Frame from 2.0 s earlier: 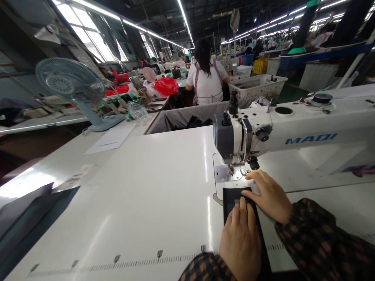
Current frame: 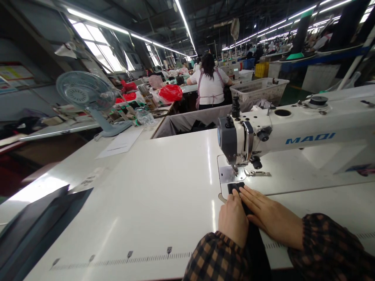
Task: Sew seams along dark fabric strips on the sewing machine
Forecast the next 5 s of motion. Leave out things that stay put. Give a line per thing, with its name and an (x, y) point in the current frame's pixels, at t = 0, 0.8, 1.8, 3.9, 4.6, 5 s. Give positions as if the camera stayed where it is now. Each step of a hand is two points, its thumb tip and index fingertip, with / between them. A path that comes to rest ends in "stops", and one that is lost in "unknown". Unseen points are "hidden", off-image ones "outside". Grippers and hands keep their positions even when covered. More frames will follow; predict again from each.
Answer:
dark folded fabric strip with grey lining: (255, 244) (251, 221) (256, 225) (266, 244) (265, 235) (250, 225)
left hand: (239, 208)/(236, 190) (237, 191)/(236, 177) (239, 200)/(239, 184) (243, 218)/(241, 199) (244, 217)/(242, 197) (240, 205)/(247, 192)
right hand: (250, 215)/(239, 195) (247, 195)/(238, 180) (250, 200)/(241, 186) (290, 247)/(291, 256) (258, 216)/(246, 198) (257, 220)/(247, 199)

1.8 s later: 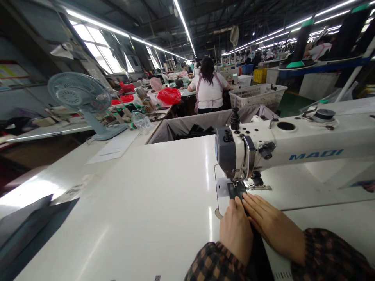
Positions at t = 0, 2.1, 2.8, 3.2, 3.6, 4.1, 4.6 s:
dark folded fabric strip with grey lining: (259, 251) (271, 277) (270, 266) (252, 253) (253, 256) (259, 258) (247, 224)
left hand: (240, 219)/(240, 200) (244, 243)/(242, 218) (245, 241)/(243, 215) (241, 227)/(249, 211) (238, 224)/(244, 202) (241, 215)/(246, 194) (238, 244)/(237, 217)
right hand: (252, 220)/(242, 203) outside (262, 240)/(247, 218) (260, 245)/(249, 219) (254, 234)/(244, 210) (253, 218)/(241, 199) (253, 233)/(245, 212)

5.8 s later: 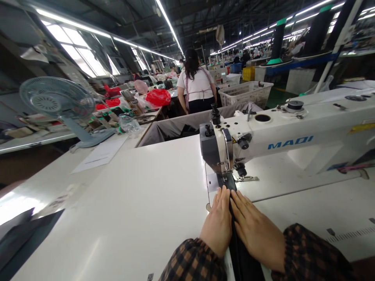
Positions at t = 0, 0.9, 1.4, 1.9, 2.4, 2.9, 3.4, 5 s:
dark folded fabric strip with grey lining: (230, 191) (226, 182) (227, 187) (229, 191) (230, 189) (225, 182) hidden hidden
left hand: (225, 209)/(229, 190) (227, 213)/(235, 192) (228, 225)/(232, 199) (231, 222)/(236, 220) (230, 206)/(231, 194) (225, 200)/(229, 197) (221, 189)/(225, 184) unknown
right hand: (237, 222)/(229, 200) (242, 222)/(230, 200) (243, 214)/(235, 210) (245, 219)/(243, 221) (242, 219)/(237, 219) (233, 195)/(233, 198) (237, 196)/(229, 193) unknown

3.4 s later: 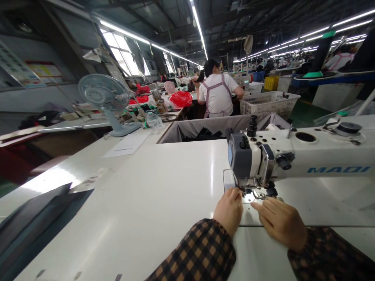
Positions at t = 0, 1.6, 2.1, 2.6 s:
dark navy fabric strip: (28, 219) hidden (244, 280) outside

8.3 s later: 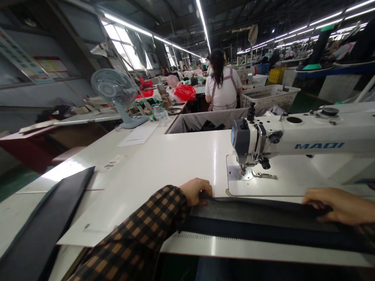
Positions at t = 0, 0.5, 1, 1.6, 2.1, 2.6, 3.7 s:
dark navy fabric strip: (264, 222) (248, 230) (260, 237) (264, 229) (264, 231) (261, 234) (258, 239)
grey interfacing strip: (261, 215) (241, 235) (243, 200) (244, 197) hidden hidden hidden
left hand: (205, 202)/(211, 200) (200, 201)/(211, 194) (252, 223)/(256, 214) (254, 214)/(258, 206) (254, 216)/(257, 200) (247, 216)/(250, 202) (241, 207)/(242, 192)

